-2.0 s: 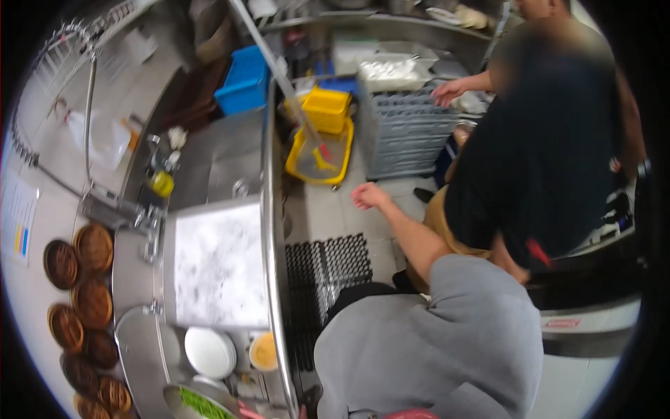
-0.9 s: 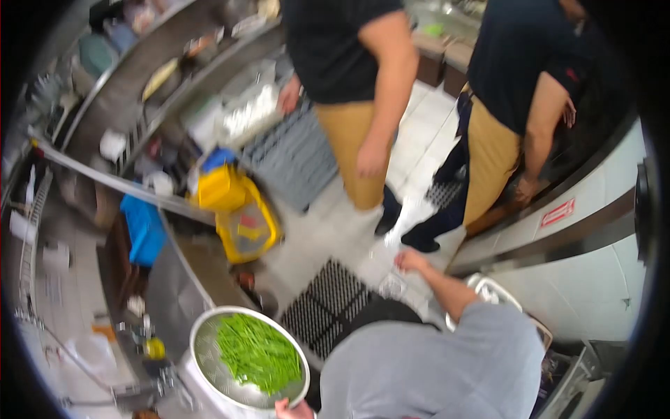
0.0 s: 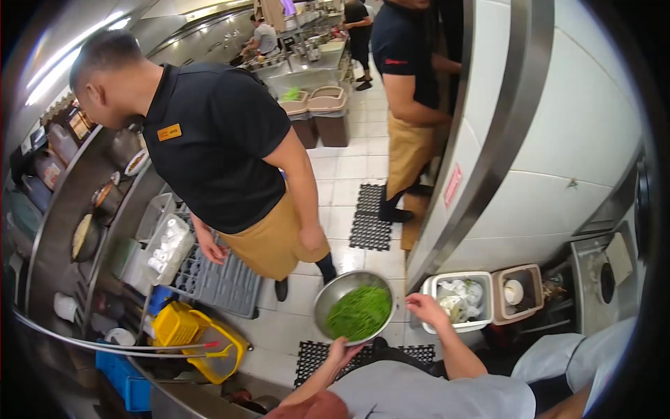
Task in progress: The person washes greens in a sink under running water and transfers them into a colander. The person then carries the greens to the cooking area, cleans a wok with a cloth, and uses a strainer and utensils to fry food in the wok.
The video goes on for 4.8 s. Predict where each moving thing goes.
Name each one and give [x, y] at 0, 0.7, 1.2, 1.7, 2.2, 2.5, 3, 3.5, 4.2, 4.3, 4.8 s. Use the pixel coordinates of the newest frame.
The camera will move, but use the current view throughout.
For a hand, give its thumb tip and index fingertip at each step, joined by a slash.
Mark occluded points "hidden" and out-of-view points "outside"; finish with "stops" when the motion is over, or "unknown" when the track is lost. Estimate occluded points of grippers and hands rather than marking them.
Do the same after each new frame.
steel colander: [354, 308] [352, 180] [318, 124] [277, 102] [259, 76] [244, 77] [240, 81] [247, 79] [259, 74] stops
pile of cut greens: [359, 312] [355, 185] [321, 129] [280, 104] [261, 79] [246, 80] [241, 83] [249, 82] [258, 75] stops
left hand: [349, 339]/[354, 332] [348, 200]/[353, 198] [317, 139]/[321, 139] [276, 114]/[278, 113] [258, 87]/[259, 87] [241, 87]/[241, 87] [238, 88]/[238, 88] [242, 86]/[244, 87] [249, 78]/[250, 79] stops
right hand: [407, 309]/[406, 303] [399, 235]/[399, 232] [404, 213]/[405, 214] [357, 111]/[357, 112] [346, 140]/[346, 140] [320, 111]/[320, 112] [295, 85]/[299, 85] [269, 50]/[270, 50] [285, 19]/[286, 19] [287, 19]/[289, 17] [292, 14]/[293, 12]

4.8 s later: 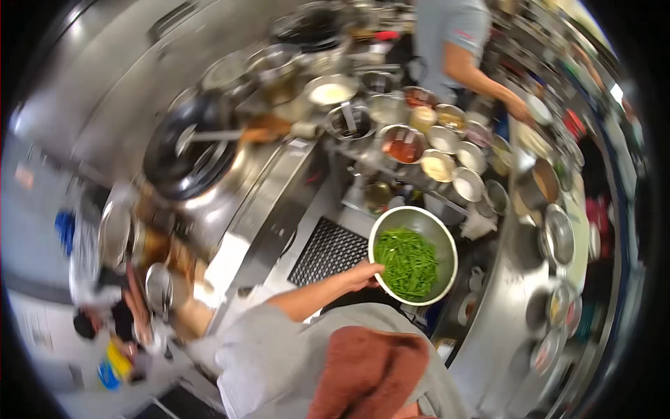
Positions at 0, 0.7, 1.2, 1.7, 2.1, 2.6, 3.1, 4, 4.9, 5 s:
steel colander: [412, 256] [424, 261] [432, 266] [503, 351] [491, 378] [494, 386] stops
pile of cut greens: [406, 263] [416, 267] [423, 270] [496, 357] [487, 381] [490, 388] [488, 380] [492, 384] [484, 383] [486, 387]
shallow white bowl: hidden hidden [511, 375] [477, 394] hidden hidden hidden hidden hidden hidden

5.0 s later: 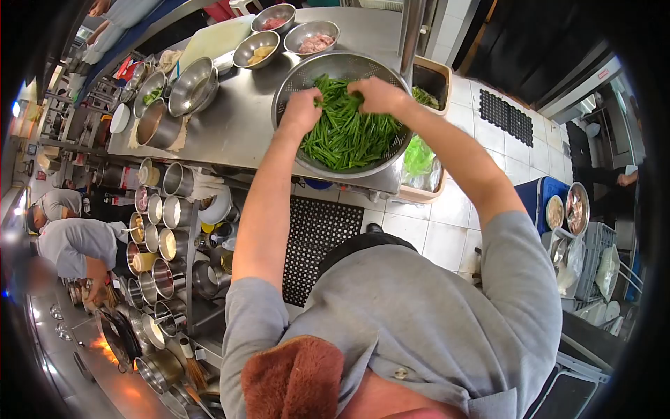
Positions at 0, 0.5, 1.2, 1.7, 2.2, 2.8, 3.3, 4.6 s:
left hand: [320, 110]/[320, 97] [320, 133]/[321, 117] [325, 117]/[329, 102] [316, 113]/[324, 111] [318, 157]/[327, 151] [317, 132]/[317, 119] [309, 123]/[308, 122] [298, 144]/[303, 139]
right hand: [363, 109]/[349, 91] [356, 109]/[339, 94] [359, 113]/[343, 106] [381, 116]/[370, 114] [379, 138]/[368, 135] [375, 105]/[371, 103] [375, 85]/[369, 83] unknown

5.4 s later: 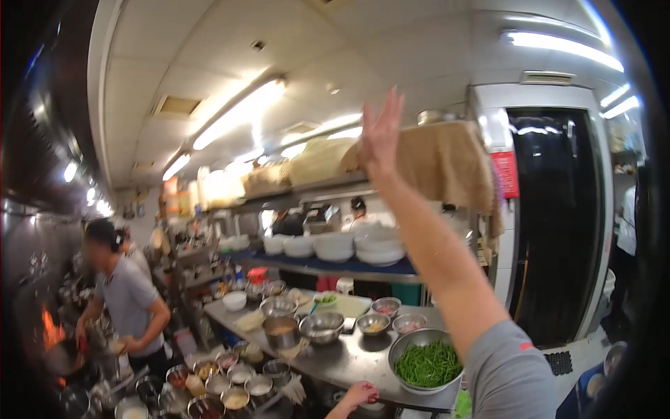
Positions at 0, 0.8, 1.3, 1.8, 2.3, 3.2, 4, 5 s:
left hand: [376, 389]/[377, 386] outside outside outside [419, 383]/[407, 389] [399, 389]/[401, 388] outside unknown
right hand: [366, 106]/[394, 89] [382, 129]/[391, 95] [420, 239]/[401, 202] [430, 210]/[423, 176] [454, 216]/[448, 191] [474, 85]/[431, 89] [382, 268]/[364, 246] unknown

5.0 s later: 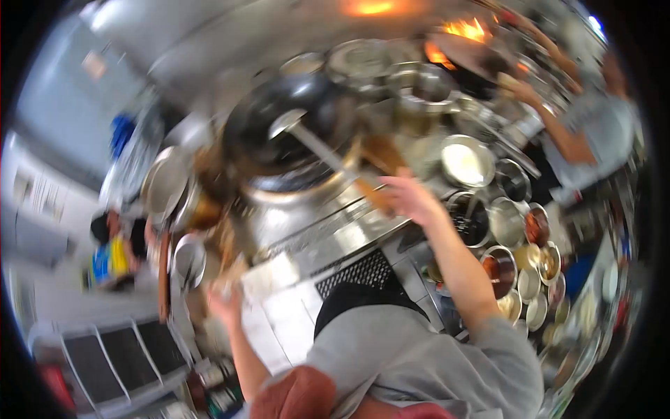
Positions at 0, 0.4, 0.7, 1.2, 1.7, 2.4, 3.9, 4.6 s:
long steel ladle with wooden handle: [327, 155] [336, 151] [368, 133] [400, 149] [373, 125] [351, 138] [242, 280] [250, 255]
white cloth: [228, 281] [214, 284] [255, 221] [288, 181] [256, 205] [271, 203] [281, 351] [268, 310]
black wok: [290, 128] [290, 128] [290, 128] [290, 125] [259, 121] [277, 133] [286, 127] [286, 127]
bamboo wok brush: [385, 157] [385, 157] [385, 157] [385, 157] [385, 157] [385, 157] [391, 163] [391, 139]
left hand: [236, 287]/[222, 283] [229, 279]/[226, 273] [245, 214]/[262, 205] [288, 165]/[294, 164] [271, 201]/[263, 193] [273, 198]/[272, 193] [279, 351]/[264, 342] [260, 293]/[261, 283]
right hand: [399, 177]/[381, 185] [349, 196]/[345, 186] [379, 201]/[385, 190] [412, 219]/[415, 206] [397, 180]/[391, 161] [373, 198]/[372, 172] [414, 201]/[411, 171] [394, 194]/[403, 160]

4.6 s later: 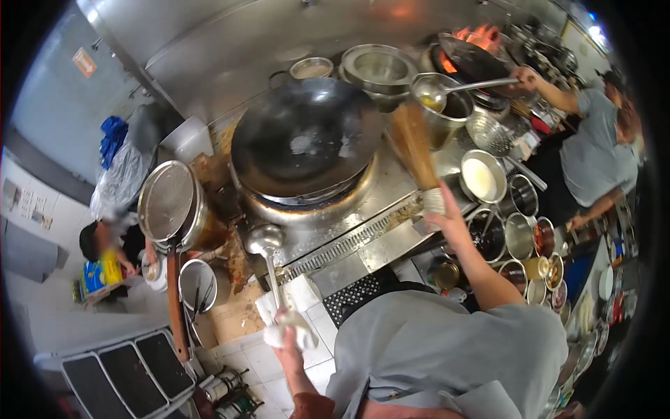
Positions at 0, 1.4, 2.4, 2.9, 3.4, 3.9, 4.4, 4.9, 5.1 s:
white cloth: [289, 334] [289, 230] [322, 196] [308, 197] [309, 200] [311, 201] [309, 202] [312, 204] [307, 210]
black wok: [306, 138] [288, 122] [296, 140] [296, 139] [301, 138] [302, 138] [300, 139] [298, 139] [304, 138]
bamboo wok brush: [419, 157] [338, 80] outside [320, 58] [335, 65] [334, 60] [340, 55] [334, 120] [344, 165]
left hand: [290, 324]/[287, 312] [299, 231]/[279, 220] [316, 188]/[320, 187] [307, 191]/[310, 188] [308, 192]/[312, 189] [304, 193]/[313, 190] [303, 192]/[312, 190] [303, 191]/[313, 191] [297, 202]/[309, 197]
right hand: [428, 217]/[435, 182] [406, 128]/[376, 102] outside [348, 84]/[338, 70] [361, 93]/[347, 80] [360, 98]/[353, 84] [370, 91]/[361, 77] [368, 141]/[353, 123] [383, 157]/[363, 143]

